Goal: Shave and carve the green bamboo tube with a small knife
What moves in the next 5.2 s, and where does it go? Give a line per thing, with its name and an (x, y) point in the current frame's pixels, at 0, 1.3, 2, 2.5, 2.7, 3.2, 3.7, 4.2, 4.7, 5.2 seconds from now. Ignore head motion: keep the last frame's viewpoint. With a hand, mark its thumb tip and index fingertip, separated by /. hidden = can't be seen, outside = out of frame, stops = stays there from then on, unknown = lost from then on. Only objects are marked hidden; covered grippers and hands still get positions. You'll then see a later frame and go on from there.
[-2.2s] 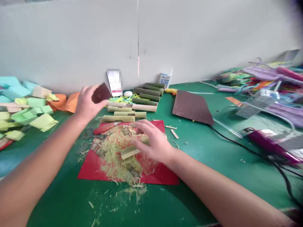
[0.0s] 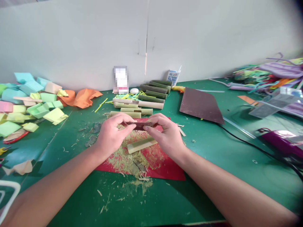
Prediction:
brown sandpaper piece: (139, 126) (139, 133) (139, 131) (139, 125) (138, 127) (139, 128) (141, 133) (143, 133) (144, 133) (139, 135)
left hand: (134, 125)/(135, 124) (138, 130)/(139, 128) (135, 126)/(134, 129) (130, 117)/(131, 124) (133, 119)/(132, 126) (135, 121)/(136, 117) (135, 124)/(135, 120) (131, 116)/(138, 126) (136, 125)/(138, 120) (133, 125)/(138, 123)
right hand: (147, 126)/(145, 128) (146, 128)/(145, 131) (147, 126)/(147, 124) (153, 121)/(153, 124) (151, 122)/(152, 124) (147, 123)/(145, 121) (147, 124)/(146, 124) (147, 125)/(146, 123) (149, 122)/(147, 121) (149, 120)/(144, 130)

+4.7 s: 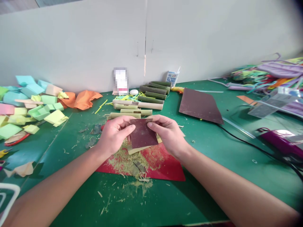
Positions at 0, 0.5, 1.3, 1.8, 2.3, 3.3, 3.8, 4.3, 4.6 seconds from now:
brown sandpaper piece: (143, 134) (139, 136) (141, 134) (141, 135) (141, 138) (142, 136) (141, 140) (141, 141) (136, 137)
left hand: (136, 126)/(137, 121) (133, 126)/(138, 124) (138, 133)/(140, 127) (139, 134)/(138, 130) (139, 135)/(138, 135) (137, 129)/(134, 131) (139, 132)/(138, 136) (140, 131)/(139, 132) (135, 126)/(133, 131)
right hand: (149, 123)/(147, 122) (148, 121)/(144, 131) (142, 135)/(142, 129) (142, 136)/(144, 134) (142, 137)/(146, 136) (148, 125)/(151, 133) (143, 132)/(148, 136) (144, 131)/(148, 137) (143, 131)/(144, 135)

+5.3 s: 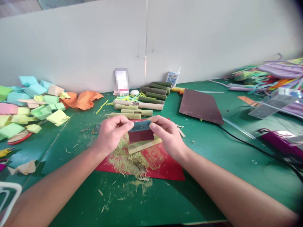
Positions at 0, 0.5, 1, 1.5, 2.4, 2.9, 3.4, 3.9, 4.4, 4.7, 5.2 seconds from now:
brown sandpaper piece: (141, 133) (138, 131) (138, 134) (140, 143) (158, 122) (163, 119) (168, 123) stops
narrow blue-backed sandpaper strip: hidden hidden hidden hidden (119, 122) (127, 118) (128, 120) (122, 120) (128, 128) (127, 132) (128, 131)
shaved green bamboo tube: (143, 145) (143, 145) (143, 145) (143, 145) (143, 145) (143, 145) (143, 144) (141, 130) (141, 133) (138, 133) (142, 138)
left hand: (133, 122)/(130, 129) (138, 131)/(140, 122) (135, 123)/(137, 127) (139, 126)/(136, 134) (121, 112)/(121, 114) (124, 114)/(124, 114) (124, 114)/(124, 115) (121, 114)/(121, 113) (122, 133)/(128, 125) (128, 136)/(130, 130) (128, 133)/(129, 130)
right hand: (150, 124)/(149, 127) (143, 130)/(144, 135) (145, 129)/(143, 131) (141, 132)/(144, 137) (164, 111)/(163, 115) (160, 115)/(157, 115) (149, 145)/(149, 141) (149, 136)/(152, 136) (142, 137)/(145, 137) (140, 138)/(144, 138) (145, 148)/(155, 145)

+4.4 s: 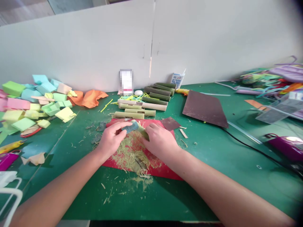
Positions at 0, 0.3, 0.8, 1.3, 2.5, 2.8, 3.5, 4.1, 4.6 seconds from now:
narrow blue-backed sandpaper strip: (131, 127) (130, 131) (131, 130) (127, 128) (123, 126) (124, 127) stops
shaved green bamboo tube: (143, 132) (141, 132) (144, 136) (140, 137) stops
left hand: (125, 131)/(131, 124) (131, 134)/(133, 128) (131, 132)/(132, 128) (128, 131)/(128, 129) (124, 128)/(129, 120) (126, 128)/(131, 121) (127, 129)/(131, 126) (129, 127)/(131, 124) (129, 130)/(132, 124)
right hand: (144, 136)/(147, 136) (142, 137)/(146, 138) (146, 147)/(156, 144) (141, 144)/(149, 146) (141, 144)/(150, 145) (141, 144)/(149, 144) stops

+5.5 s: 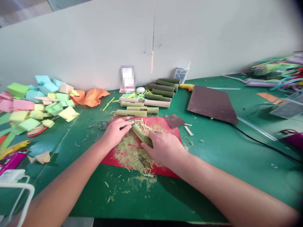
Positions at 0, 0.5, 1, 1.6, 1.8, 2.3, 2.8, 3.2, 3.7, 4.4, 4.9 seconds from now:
narrow blue-backed sandpaper strip: (126, 125) (126, 127) (127, 128) (136, 136) (137, 136) (140, 138) (132, 133) (132, 134) (130, 133) (126, 129) (131, 136)
left hand: (131, 126)/(135, 122) (132, 127)/(134, 123) (133, 127)/(135, 129) (136, 132)/(139, 132) (135, 131)/(138, 131) (138, 134)/(140, 134) (136, 131)/(137, 132) (135, 130)/(137, 130) (134, 127)/(135, 130) (132, 125)/(133, 128) (134, 128)/(134, 131)

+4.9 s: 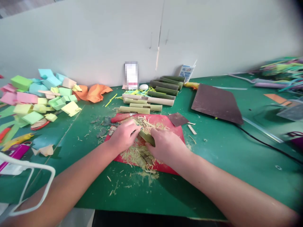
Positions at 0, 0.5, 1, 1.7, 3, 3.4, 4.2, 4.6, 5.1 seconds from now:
narrow blue-backed sandpaper strip: (134, 132) (134, 132) (127, 121) (128, 122) (127, 122) (128, 123) (131, 132) (122, 120) (122, 122)
shaved green bamboo tube: (145, 136) (145, 135) (143, 131) (143, 131) (143, 131) (144, 132) (144, 136) (143, 131) (147, 129)
left hand: (137, 123)/(137, 127) (139, 126)/(139, 128) (138, 124)/(137, 127) (136, 123)/(136, 127) (136, 124)/(136, 128) (137, 124)/(136, 127) (136, 124)/(136, 128) (128, 117)/(129, 120) (130, 123)/(131, 120)
right hand: (149, 140)/(152, 138) (149, 141)/(152, 139) (149, 141)/(152, 139) (149, 141)/(152, 138) (149, 141)/(152, 139) (149, 141)/(152, 139) (149, 142)/(152, 139) (151, 140)/(154, 138) (157, 135)/(155, 126)

